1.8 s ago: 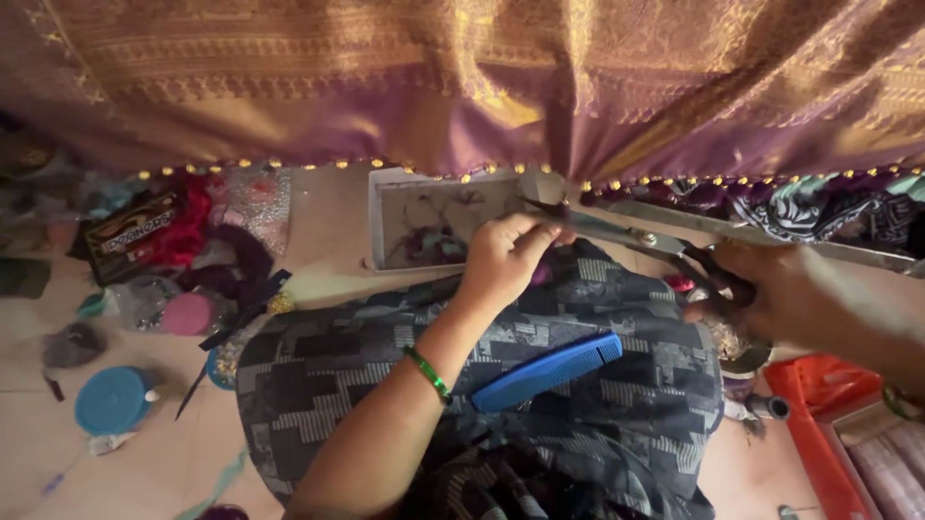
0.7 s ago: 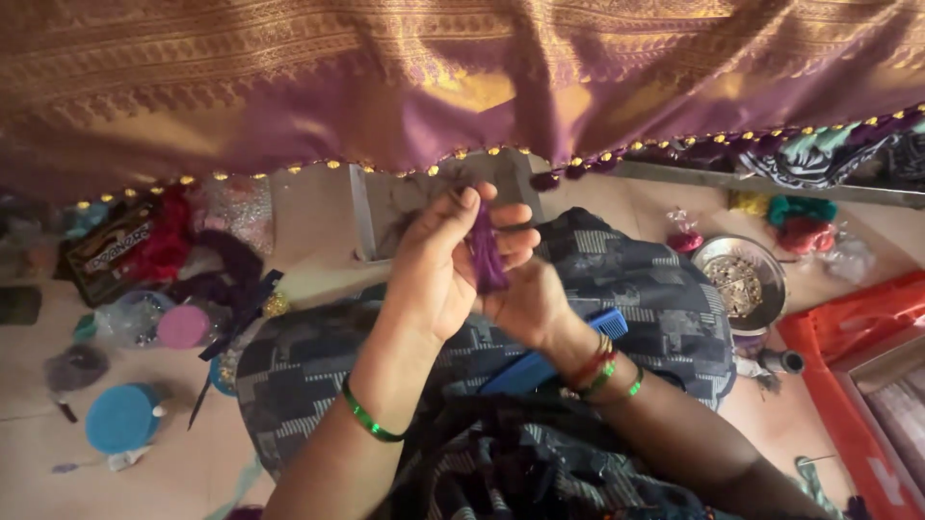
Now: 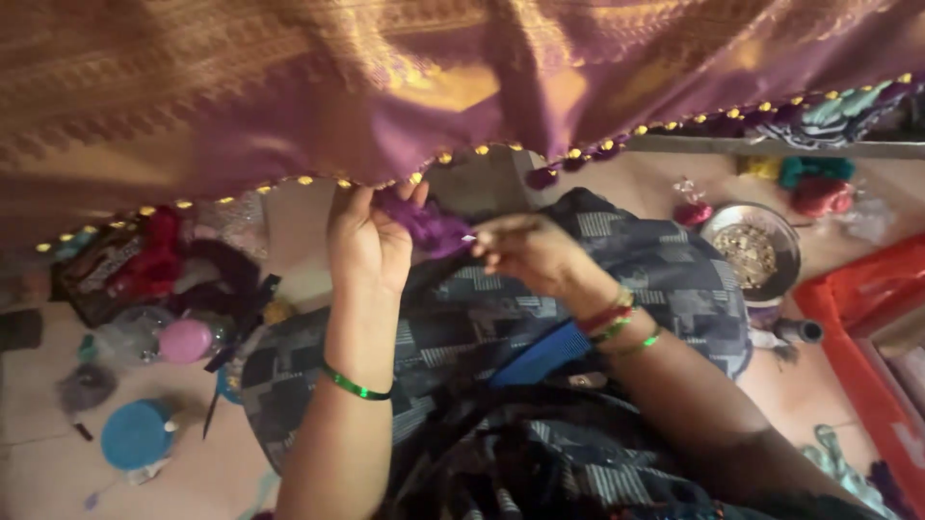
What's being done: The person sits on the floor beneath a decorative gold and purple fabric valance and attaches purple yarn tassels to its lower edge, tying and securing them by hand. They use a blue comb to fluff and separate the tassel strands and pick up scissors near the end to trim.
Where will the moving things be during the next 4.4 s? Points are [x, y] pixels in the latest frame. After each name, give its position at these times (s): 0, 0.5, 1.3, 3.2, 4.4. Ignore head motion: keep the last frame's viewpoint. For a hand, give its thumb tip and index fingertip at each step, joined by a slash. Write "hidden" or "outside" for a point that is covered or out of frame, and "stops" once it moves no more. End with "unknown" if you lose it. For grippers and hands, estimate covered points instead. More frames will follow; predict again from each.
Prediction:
blue plastic comb: [549, 352] [549, 352] [549, 352] [739, 435] [849, 220]
purple yarn bundle: [425, 224] [492, 235] [688, 233] stops
mint green yarn bundle: hidden hidden [857, 430] [828, 279] [650, 296]
left hand: [371, 178]/[371, 160] [506, 228]/[494, 176] [453, 234]/[441, 200] [873, 227]/[871, 204] [626, 307]/[629, 309]
right hand: [488, 234]/[479, 234] [502, 219]/[497, 215] outside [793, 393]/[789, 365] [834, 260]/[824, 259]

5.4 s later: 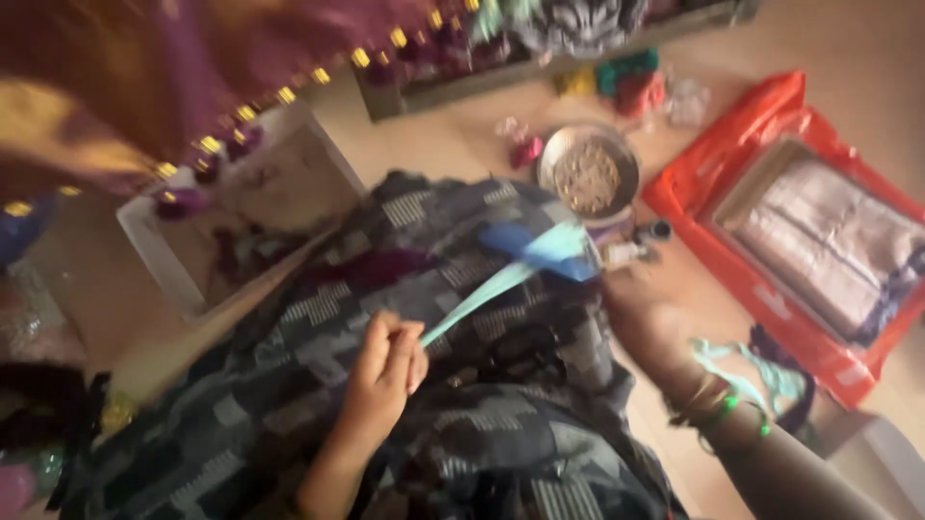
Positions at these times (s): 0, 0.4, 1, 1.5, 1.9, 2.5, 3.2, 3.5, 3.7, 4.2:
blue plastic comb: [546, 251] [468, 366] [341, 409] stops
mint green yarn bundle: [499, 283] [270, 350] [595, 167] [410, 185] [386, 185] [376, 197] [368, 192] [374, 189] [373, 190] [370, 200]
left hand: [415, 328]/[420, 336] [323, 321]/[315, 317] [433, 272]/[431, 272] [371, 150]/[375, 147] [381, 181]/[382, 175] [394, 187]/[392, 163] [391, 186]/[392, 173] [392, 187]/[393, 174] [386, 188]/[389, 171] [396, 196]/[392, 180]
right hand: [614, 292]/[611, 289] [554, 317]/[540, 282] [675, 137]/[667, 126] [425, 156]/[414, 150] [438, 173]/[409, 147] [430, 148]/[439, 135] [406, 180]/[440, 137] [414, 179]/[447, 137] [406, 171]/[437, 134] [396, 175]/[388, 160]

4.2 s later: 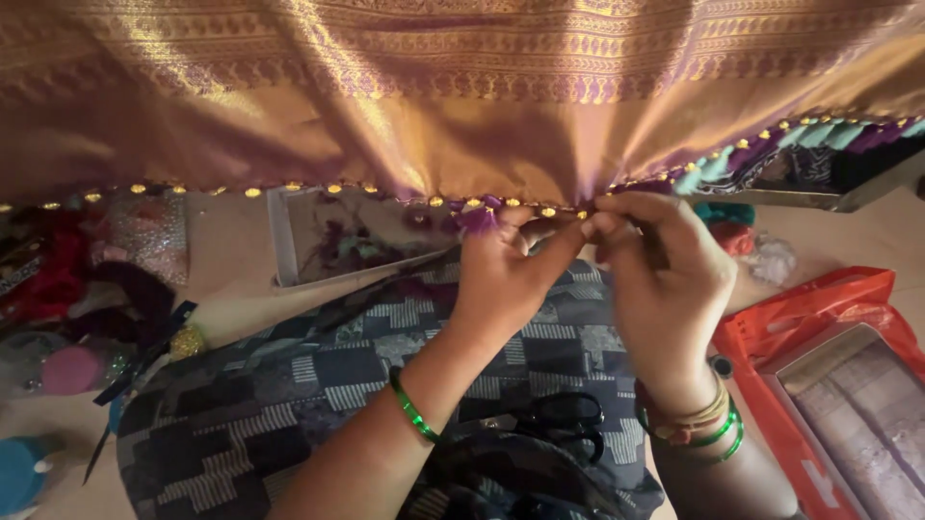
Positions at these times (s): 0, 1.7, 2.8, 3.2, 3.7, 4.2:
blue plastic comb: [469, 390] [469, 390] [469, 390] [469, 390] [594, 379] [711, 280]
mint green yarn bundle: [567, 225] [754, 378] [557, 246] [585, 248] [575, 264] [566, 282]
left hand: [582, 230]/[583, 217] [591, 256]/[603, 240] [550, 238]/[555, 227] [606, 217]/[604, 223] [602, 223]/[615, 241] [592, 223]/[605, 242]
right hand: [608, 213]/[610, 199] [831, 457]/[812, 445] [577, 210]/[564, 226] [561, 321]/[556, 306] [576, 404]/[545, 384] [673, 275]/[659, 261]

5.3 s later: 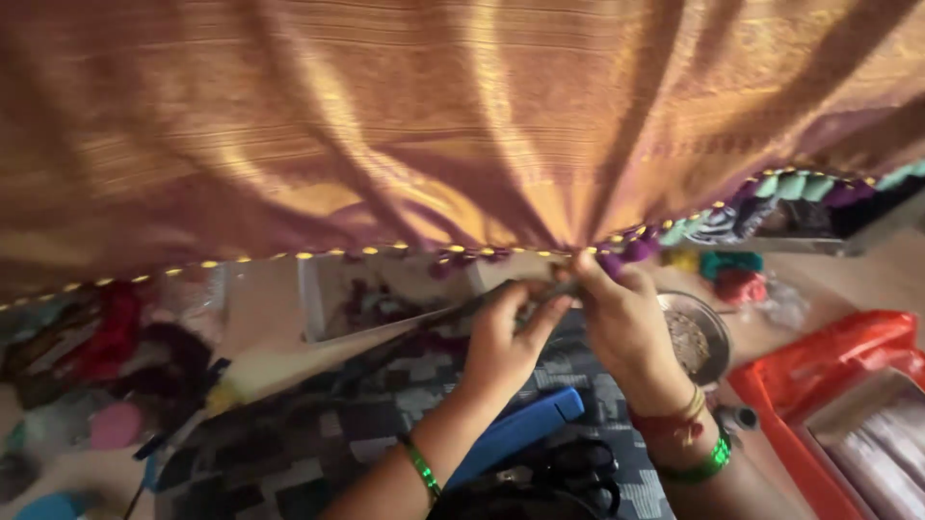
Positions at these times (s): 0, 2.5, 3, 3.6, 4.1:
mint green yarn bundle: [555, 290] [567, 282] [573, 278] [567, 276] [562, 281]
left hand: [569, 294]/[560, 276] [578, 284]/[585, 277] [577, 285]/[587, 282] [573, 286]/[581, 280] [554, 277]/[564, 271]
right hand: [584, 262]/[566, 271] [661, 153]/[637, 137] [656, 221]/[644, 204] [680, 213]/[667, 226] [876, 399]/[862, 380]

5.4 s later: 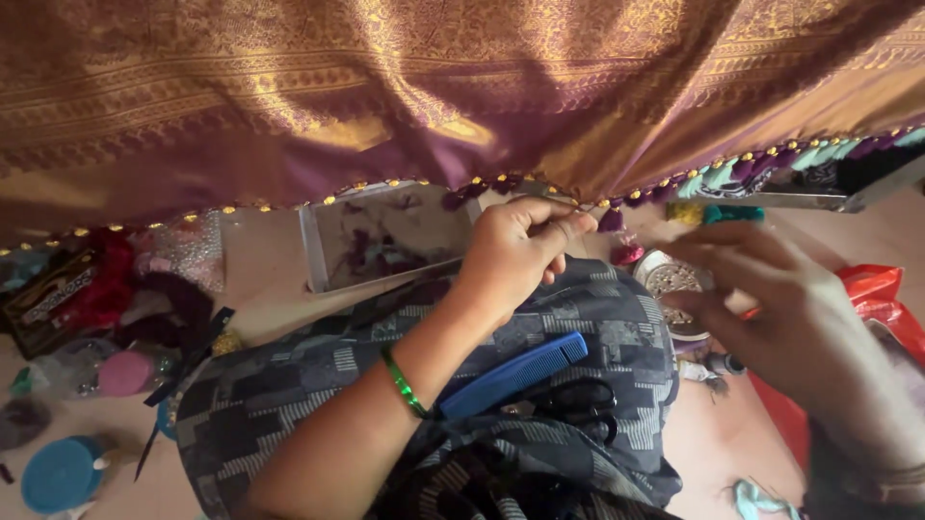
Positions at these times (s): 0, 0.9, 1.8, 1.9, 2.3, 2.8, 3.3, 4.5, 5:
mint green yarn bundle: [575, 211] [541, 199] [533, 197] [538, 201] [571, 215] [562, 222] [572, 237] [580, 220] [576, 225]
left hand: [587, 225]/[591, 222] [555, 218]/[557, 197] [552, 235]/[555, 214] [557, 231]/[559, 214] [563, 229]/[566, 221] [561, 232]/[566, 219] [572, 223]/[562, 224] [584, 234]/[585, 231] [585, 240]/[586, 237]
right hand: [685, 295]/[681, 243] [560, 186]/[549, 178] [569, 196]/[544, 185] [567, 203]/[543, 192] [611, 242]/[597, 228] [594, 207]/[580, 198] [598, 222]/[591, 220] [611, 232]/[607, 206] [610, 235]/[604, 218]

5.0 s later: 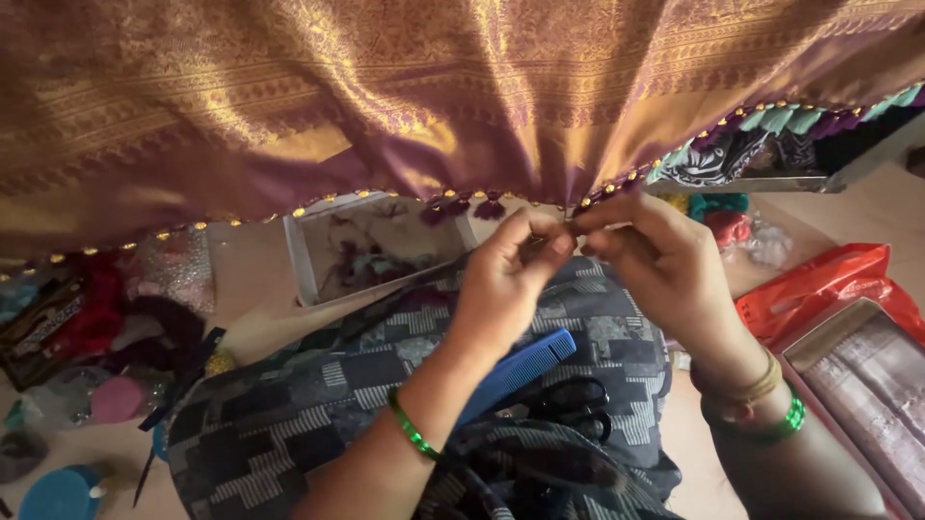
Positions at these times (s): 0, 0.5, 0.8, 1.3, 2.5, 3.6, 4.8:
black-handled scissors: [538, 412] [538, 412] [538, 412] [538, 412] [538, 412] [545, 422] [661, 291]
mint green yarn bundle: [558, 231] [570, 225] [571, 223] [543, 240] [540, 238] [532, 201] [541, 205]
left hand: [568, 244]/[569, 242] [584, 271]/[585, 252] [539, 238]/[566, 198] [532, 216]/[531, 219] [569, 241]/[558, 236] [537, 223]/[532, 221] [527, 224]/[527, 218]
right hand: [592, 239]/[585, 223] [595, 238]/[595, 234] [585, 255]/[584, 243] [600, 249]/[571, 234] [595, 235]/[583, 219] [601, 449]/[569, 416] [719, 353]/[706, 311]

